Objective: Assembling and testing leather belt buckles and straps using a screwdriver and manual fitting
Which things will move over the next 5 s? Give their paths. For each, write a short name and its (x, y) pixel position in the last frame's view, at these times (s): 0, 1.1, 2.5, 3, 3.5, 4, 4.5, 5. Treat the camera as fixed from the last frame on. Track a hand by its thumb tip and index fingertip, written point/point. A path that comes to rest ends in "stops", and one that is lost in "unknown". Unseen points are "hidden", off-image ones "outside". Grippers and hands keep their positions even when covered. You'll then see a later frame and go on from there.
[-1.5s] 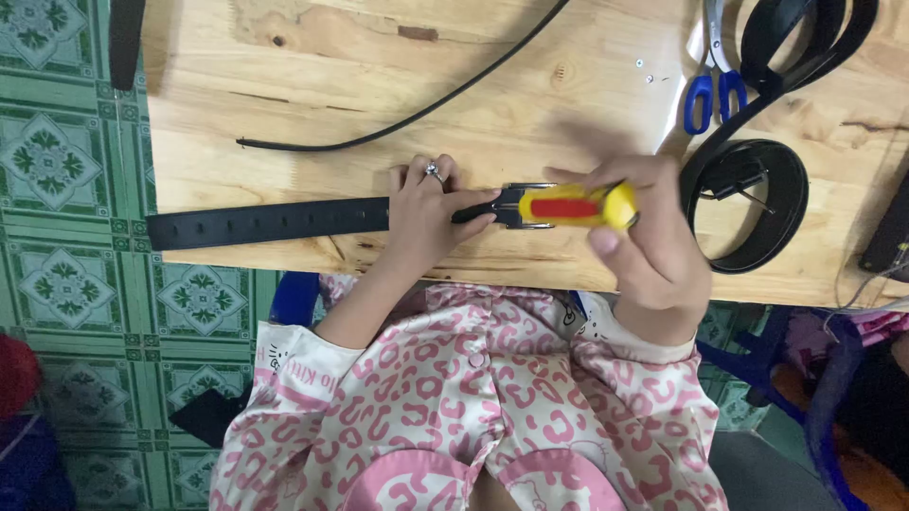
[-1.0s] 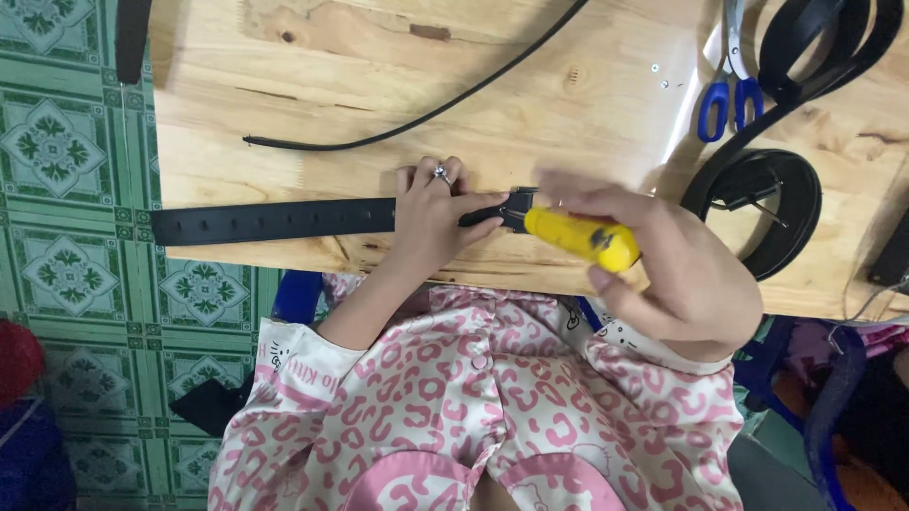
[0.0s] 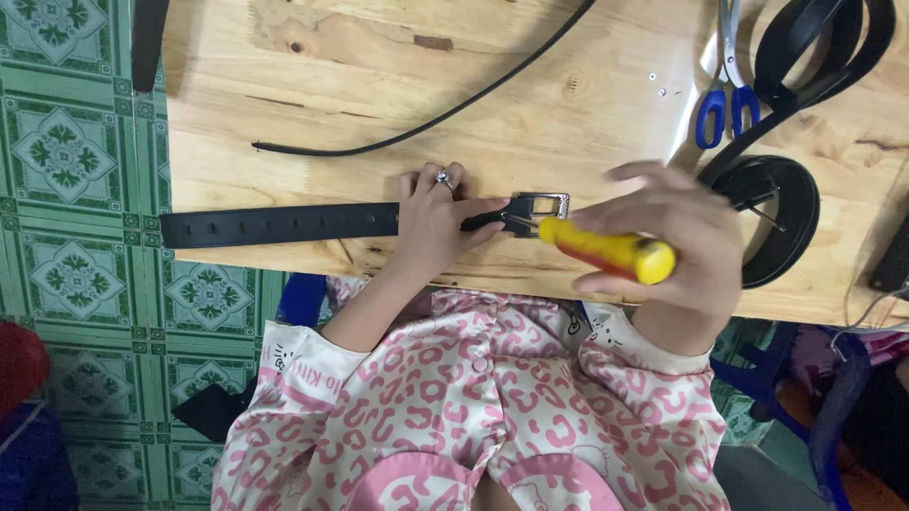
yellow and red screwdriver: (594, 247) (593, 219) (590, 237) (655, 176) (594, 153) (597, 146) stops
black belt with silver pin buckle: (372, 220) (370, 219) (371, 219) (369, 220) (346, 221) (372, 223) (377, 225) (376, 274)
left hand: (504, 219)/(504, 202) (500, 224)/(497, 208) (502, 217)/(504, 203) (509, 237)/(509, 185) (452, 242)/(448, 191) (501, 245)/(501, 204) (520, 251)/(516, 205) (520, 332)/(524, 285)
right hand: (576, 293)/(597, 233) (530, 252)/(601, 197) (581, 275)/(570, 233) (681, 183)/(781, 233) (589, 189)/(612, 183) (522, 235)/(536, 195) (533, 253)/(540, 207) (546, 331)/(559, 245)

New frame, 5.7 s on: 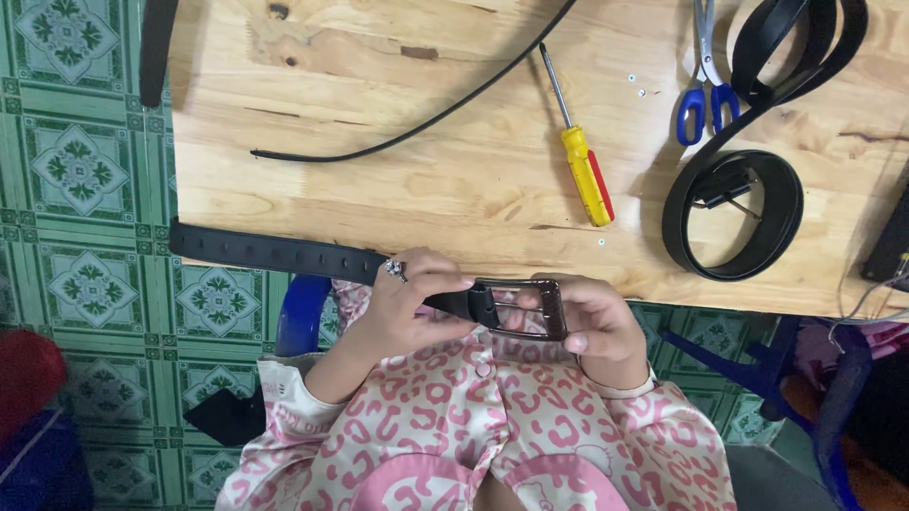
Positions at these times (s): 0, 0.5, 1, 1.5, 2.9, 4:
black belt with silver pin buckle: (355, 264) (364, 239) (377, 240) (376, 239) (376, 232) (383, 253)
left hand: (479, 318)/(473, 283) (497, 278)/(484, 228) (518, 269)/(511, 267) (514, 263)/(503, 263) (514, 260)/(508, 256) (354, 241)/(364, 213)
right hand: (563, 356)/(522, 310) (550, 264)/(529, 251) (550, 266)/(528, 265) (542, 277)/(536, 278) (547, 260)/(538, 251) (592, 261)/(581, 256)

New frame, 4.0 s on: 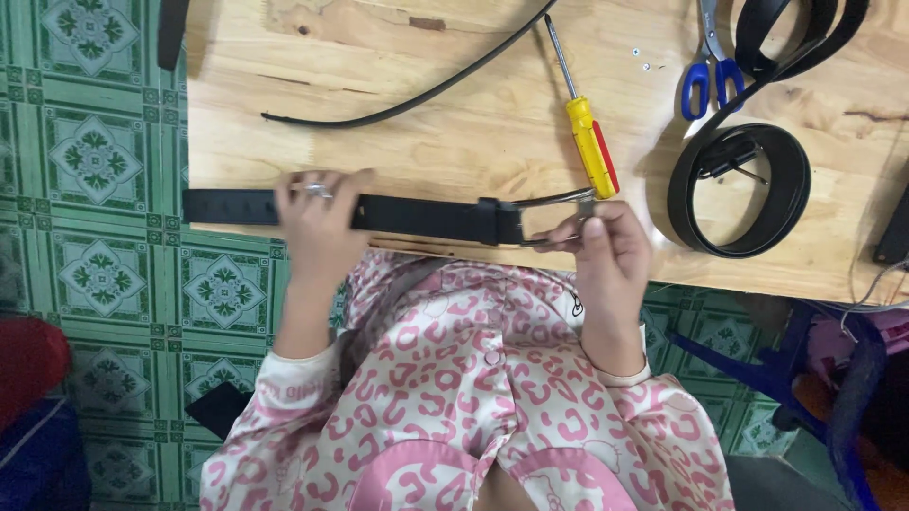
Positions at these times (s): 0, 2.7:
black belt with silver pin buckle: (391, 214) (542, 131)
left hand: (362, 208)/(373, 177) (486, 82)/(461, 27)
right hand: (599, 219)/(588, 216) (668, 52)/(635, 10)

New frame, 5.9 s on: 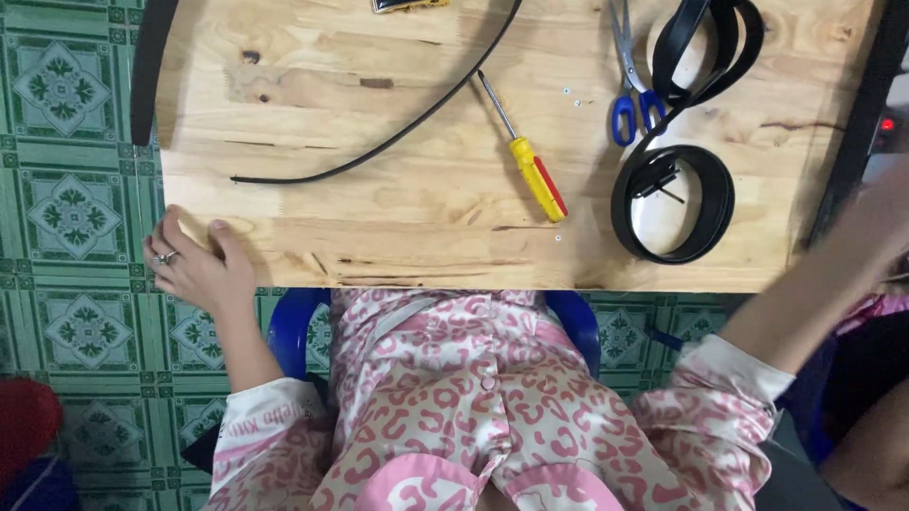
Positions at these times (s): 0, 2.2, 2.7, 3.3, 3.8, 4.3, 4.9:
yellow and red screwdriver: (524, 156) (524, 156) (524, 156) (524, 156) (524, 156) (524, 156) (567, 167)
loosely looped black belt: (706, 51) (706, 51) (608, 46) (646, 44) (661, 49) (636, 31) (648, 37)
left hand: (215, 226)/(175, 213) (596, 116)/(583, 102) (583, 19)/(590, 19) outside (589, 20)/(587, 25) (526, 128)/(537, 101) (162, 198)/(157, 183)

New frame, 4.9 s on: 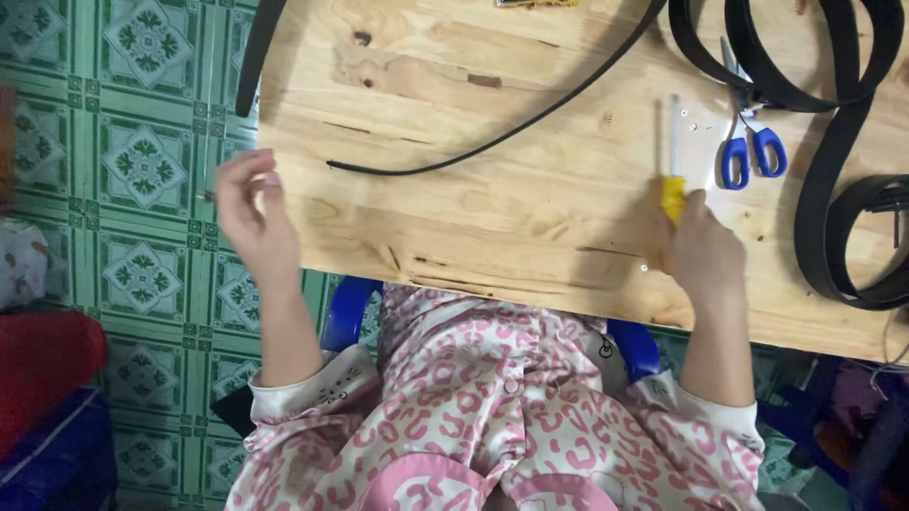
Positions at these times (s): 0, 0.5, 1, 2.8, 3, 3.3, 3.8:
yellow and red screwdriver: (672, 192) (722, 207) stops
long black leather strap: (632, 40) (610, 79) (569, 123) (553, 234) (477, 159) (451, 161) (398, 135)
gold automatic belt buckle: (537, 3) hidden hidden (588, 113) (588, 114) (590, 114) (617, 106)
left hand: (276, 176)/(275, 161) (383, 221)/(391, 211) (351, 268)/(349, 253) (332, 220)/(407, 217) (506, 296)/(505, 286) (479, 259)/(490, 242) (473, 269)/(452, 230)
right hand: (657, 212)/(690, 211) (608, 109)/(626, 62) unknown

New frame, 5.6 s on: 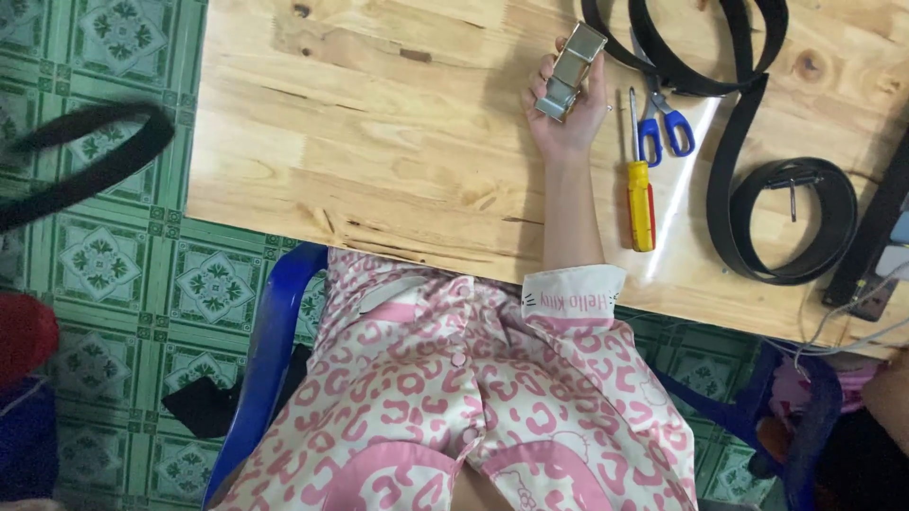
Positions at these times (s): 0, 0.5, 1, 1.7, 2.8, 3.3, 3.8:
long black leather strap: hidden hidden (92, 40) (331, 143) (359, 103) (314, 174) (305, 190)
gold automatic belt buckle: (571, 70) (567, 71) (565, 75) (567, 74) (663, 95) (701, 106) (651, 82)
right hand: (598, 55)/(560, 45) (600, 50)/(552, 39) (597, 53)/(553, 47) (600, 64)/(557, 45) (676, 75)/(654, 81) (722, 99)/(695, 88) (660, 68)/(638, 68)

